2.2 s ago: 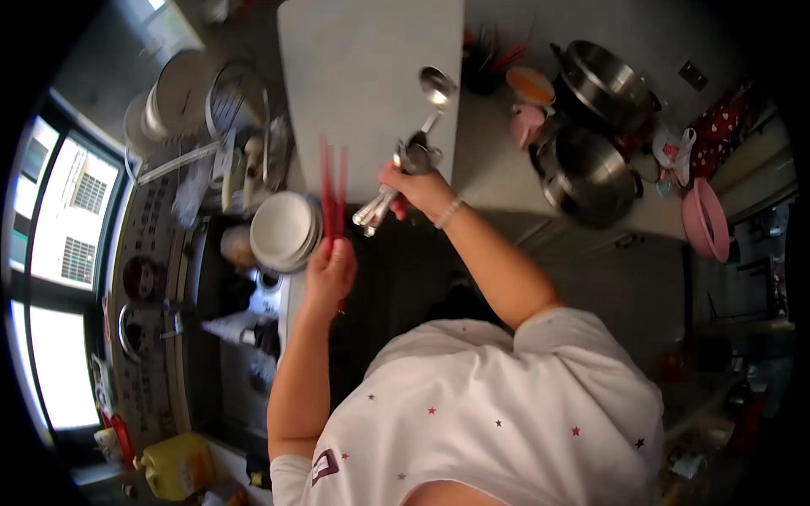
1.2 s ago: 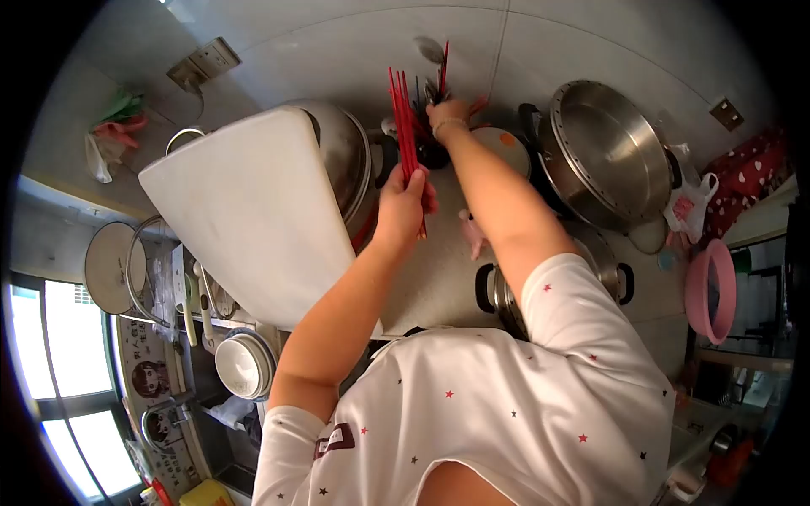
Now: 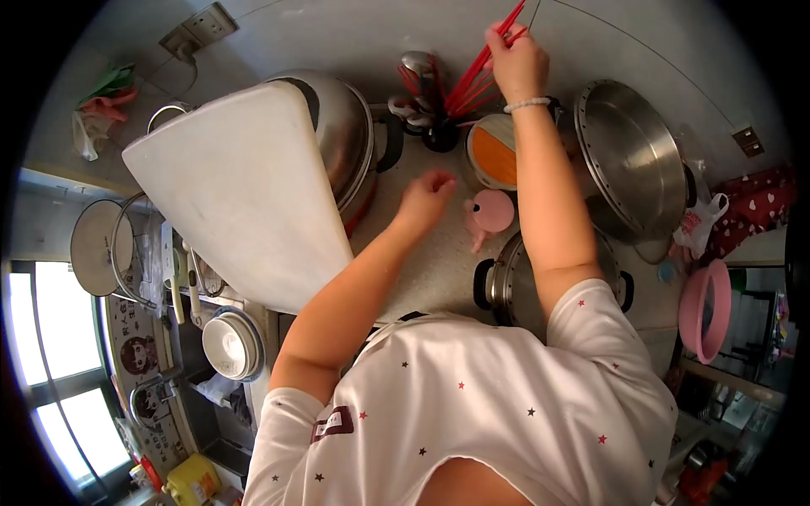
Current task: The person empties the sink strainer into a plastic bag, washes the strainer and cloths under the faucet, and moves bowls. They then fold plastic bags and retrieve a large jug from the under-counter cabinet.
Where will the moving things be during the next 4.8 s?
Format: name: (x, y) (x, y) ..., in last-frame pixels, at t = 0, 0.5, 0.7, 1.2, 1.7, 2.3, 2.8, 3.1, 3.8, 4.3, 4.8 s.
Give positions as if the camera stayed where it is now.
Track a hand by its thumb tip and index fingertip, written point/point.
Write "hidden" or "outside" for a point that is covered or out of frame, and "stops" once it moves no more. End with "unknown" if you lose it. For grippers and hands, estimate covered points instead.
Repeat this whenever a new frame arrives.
bunch of red chopsticks: (483, 57) (470, 79) (488, 83) (479, 86) hidden hidden hidden hidden hidden hidden hidden
translucent white plastic bag: (219, 390) (219, 390) (219, 390) (219, 390) (219, 390) (219, 390) (219, 390) (217, 389) (187, 435) (202, 439) (205, 453)
left hand: (450, 183)/(447, 179) (447, 183)/(452, 184) (450, 180)/(455, 182) (460, 185)/(460, 185) (331, 297)/(338, 285) (244, 469)/(245, 464) (231, 473)/(233, 470) (215, 458)/(217, 454) (200, 463)/(199, 460) (201, 483)/(203, 482) (184, 481)/(185, 478)
right hand: (492, 35)/(497, 33) (486, 60)/(491, 57) (498, 67)/(513, 66) (434, 101)/(437, 95) (367, 205)/(353, 188) (242, 432)/(240, 431) (226, 417)/(219, 411) (213, 400)/(207, 394) (153, 450)/(156, 448) (169, 433)/(174, 429) (187, 469)/(179, 455)

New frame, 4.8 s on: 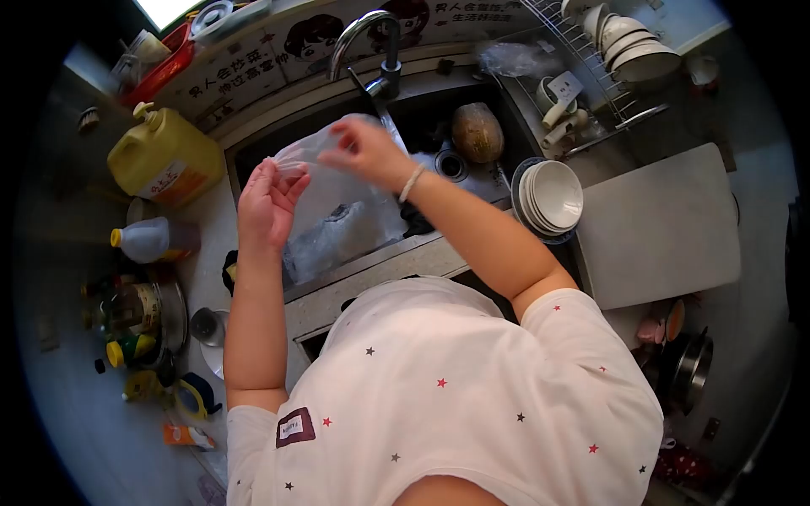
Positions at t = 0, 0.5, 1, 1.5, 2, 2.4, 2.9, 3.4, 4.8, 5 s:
translucent white plastic bag: (335, 183) (298, 228) (317, 227) (318, 238) (304, 264) (301, 263) (302, 262) (303, 260) (303, 247) (304, 250)
left hand: (269, 160)/(279, 159) (274, 221)/(254, 209) (256, 234)/(260, 222) (254, 243)/(266, 234) (267, 262)/(270, 258) (267, 259)/(269, 255) (272, 259)/(275, 255) (274, 255)/(276, 253) (281, 226)/(285, 227) (286, 228)/(289, 228)
right hand: (324, 162)/(335, 133) (285, 178)/(278, 183) (336, 216)/(337, 209) (343, 203)/(344, 203) (359, 187)/(360, 182) (341, 199)/(339, 197) (341, 220)/(348, 219) (338, 224)/(348, 216) (349, 207)/(352, 208) (350, 210)/(353, 212)

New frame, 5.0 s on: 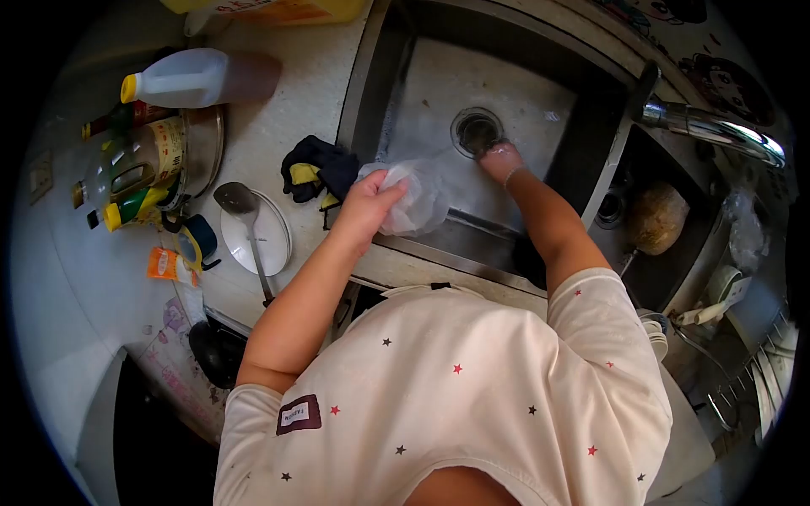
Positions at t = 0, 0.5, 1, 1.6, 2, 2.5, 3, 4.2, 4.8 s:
translucent white plastic bag: (409, 197) (413, 196) (415, 193) (416, 199) (412, 214) (401, 243) (409, 249) stops
metal sink strainer basket: (477, 133) (477, 133) (477, 132) (479, 148) (481, 184) (498, 246) (507, 266) (500, 263) (500, 263)
left hand: (407, 183)/(411, 177) (411, 182)/(415, 177) (413, 182)/(418, 176) (419, 187)/(422, 181) (411, 207)/(416, 199) (403, 243)/(410, 229) (413, 250)/(420, 238) (413, 254)/(419, 245) (413, 256)/(420, 245)
right hand: (489, 160)/(490, 162) (481, 157)/(483, 156) (483, 156)/(483, 153) (477, 172)/(480, 171) (482, 209)/(481, 205) (487, 267)/(490, 268) (495, 286)/(497, 286) stops

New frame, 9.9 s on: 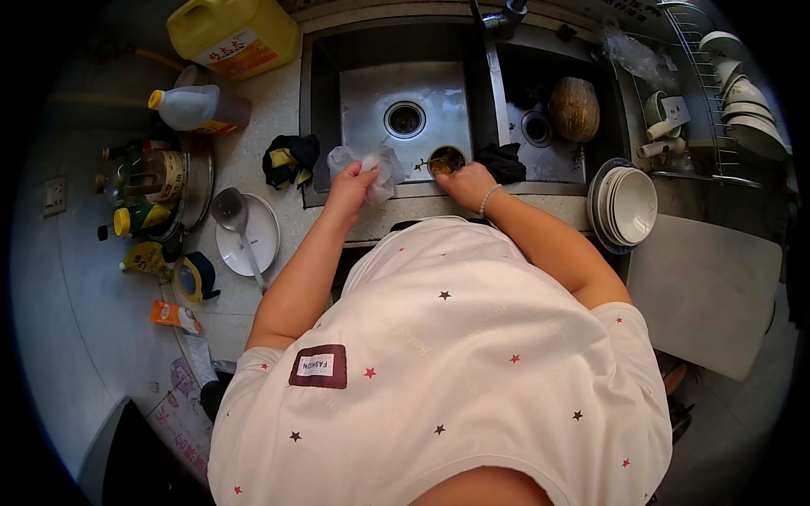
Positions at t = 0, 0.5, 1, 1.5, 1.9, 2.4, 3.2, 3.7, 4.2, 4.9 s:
translucent white plastic bag: (370, 171) (370, 170) (370, 169) (376, 155) (408, 141) (372, 171) (351, 183) (343, 195) stops
metal sink strainer basket: (445, 162) (446, 162) (446, 162) (446, 160) (474, 110) (379, 179) (363, 188) (363, 182) (366, 188) (367, 193)
left hand: (376, 170)/(380, 165) (377, 170)/(380, 165) (377, 168)/(381, 162) (381, 148)/(386, 138) (397, 147)/(379, 107) (374, 197)/(353, 162) (352, 198)/(333, 179) (320, 197)/(323, 188) (326, 192)/(331, 187) (317, 192)/(331, 191)

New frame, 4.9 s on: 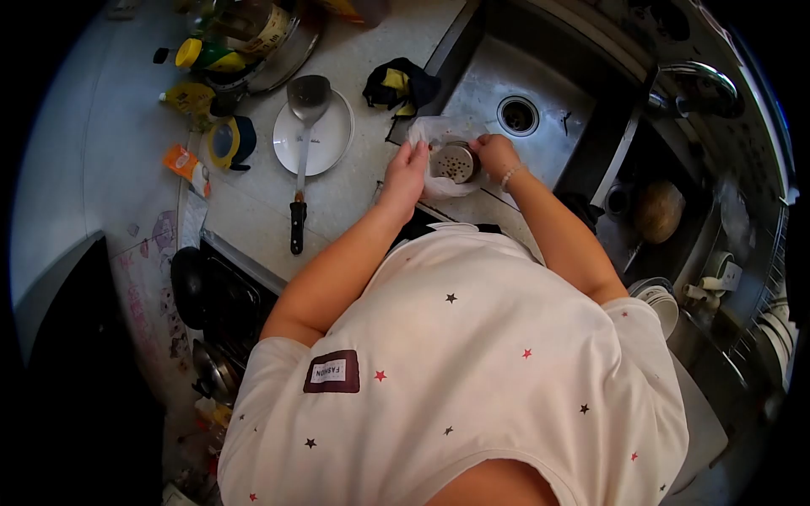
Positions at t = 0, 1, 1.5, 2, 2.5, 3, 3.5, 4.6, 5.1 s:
translucent white plastic bag: (447, 156) (451, 149) (450, 147) (444, 154) (518, 125) (589, 183) (608, 181) (615, 167) (606, 168)
metal sink strainer basket: (453, 163) (517, 116) stops
left hand: (422, 140)/(433, 147) (413, 144)/(419, 145) (411, 145)/(416, 145) (415, 141)/(421, 140) (482, 104)/(482, 99) (582, 161)/(579, 150) (604, 165)/(599, 147) (612, 146)/(608, 132) (599, 146)/(595, 135)
right hand: (468, 139)/(475, 144) (520, 132)/(524, 130) (551, 123)/(553, 124) (475, 128)/(478, 135) (584, 128)/(585, 127) (640, 214)/(636, 214) (605, 199)/(607, 203) (594, 180)/(599, 174) (603, 188)/(602, 166)

